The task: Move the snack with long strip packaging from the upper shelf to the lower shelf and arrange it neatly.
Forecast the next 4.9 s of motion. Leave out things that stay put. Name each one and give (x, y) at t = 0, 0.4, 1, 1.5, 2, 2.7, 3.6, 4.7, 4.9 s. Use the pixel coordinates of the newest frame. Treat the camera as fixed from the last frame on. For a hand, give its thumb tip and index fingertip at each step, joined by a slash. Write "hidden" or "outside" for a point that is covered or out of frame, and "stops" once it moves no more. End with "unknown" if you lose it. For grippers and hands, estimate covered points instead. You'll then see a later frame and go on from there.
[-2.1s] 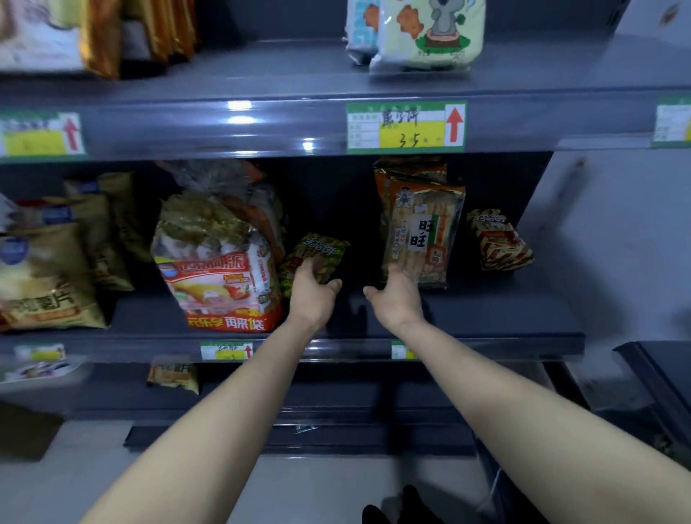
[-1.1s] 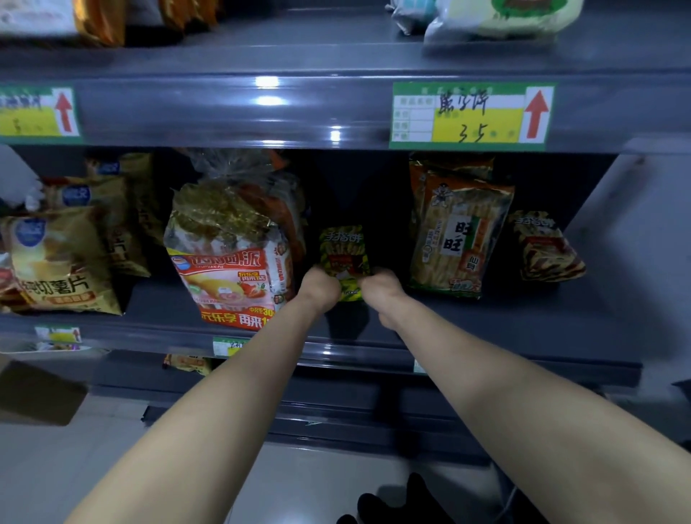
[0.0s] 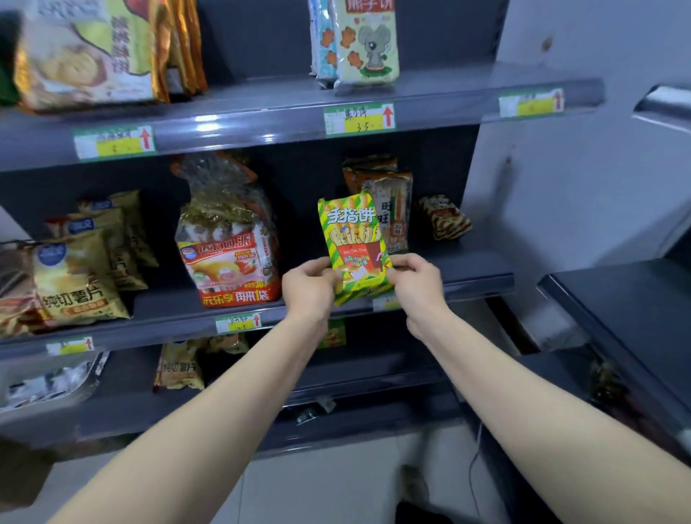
green and yellow striped finger biscuit packet: (354, 247) (440, 156) outside outside (474, 5) stops
left hand: (339, 272)/(331, 261) (417, 199)/(411, 187) outside (449, 43)/(465, 22) (449, 53)/(452, 40) (453, 50)/(445, 36) (517, 37)/(540, 18) (455, 222)/(441, 215) (449, 220)/(426, 219)
right hand: (390, 271)/(384, 261) (477, 212)/(478, 200) (564, 2)/outside (492, 34)/(494, 28) (480, 46)/(477, 37) (482, 51)/(479, 40) (543, 42)/(532, 24) (475, 217)/(475, 213) (462, 218)/(461, 216)

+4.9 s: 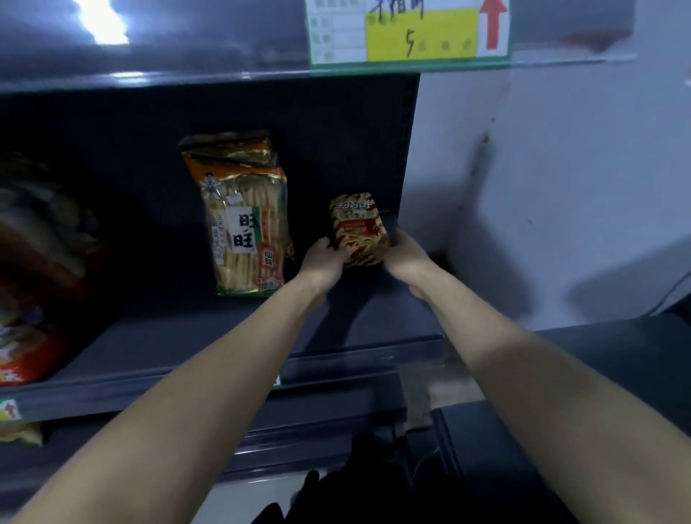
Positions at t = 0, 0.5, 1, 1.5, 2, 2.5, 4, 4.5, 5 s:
red and yellow striped finger biscuit packet: (358, 229) (351, 278) (287, 354) hidden hidden outside hidden hidden hidden
left hand: (351, 246)/(326, 237) (330, 294)/(324, 289) (263, 384)/(254, 384) unknown
right hand: (371, 243)/(375, 237) (375, 286)/(371, 281) (342, 405)/(339, 368) unknown

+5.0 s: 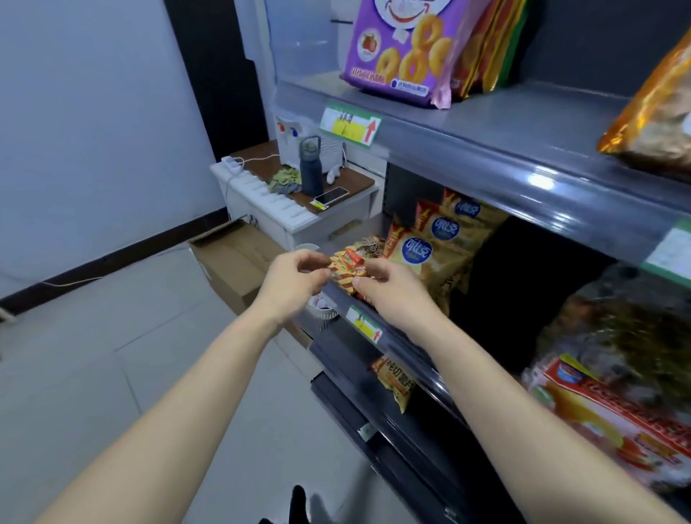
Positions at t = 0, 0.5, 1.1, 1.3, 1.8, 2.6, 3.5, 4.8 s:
red and yellow striped finger biscuit packet: (354, 263) (353, 254) (344, 246) (327, 235) (335, 310) hidden hidden hidden
left hand: (328, 272)/(331, 261) (331, 247)/(330, 239) (320, 245)/(325, 241) (303, 239)/(306, 230) (288, 332)/(290, 310) unknown
right hand: (354, 276)/(363, 255) (326, 257)/(347, 256) (324, 248)/(335, 251) (304, 242)/(316, 241) (289, 349)/(316, 337) unknown

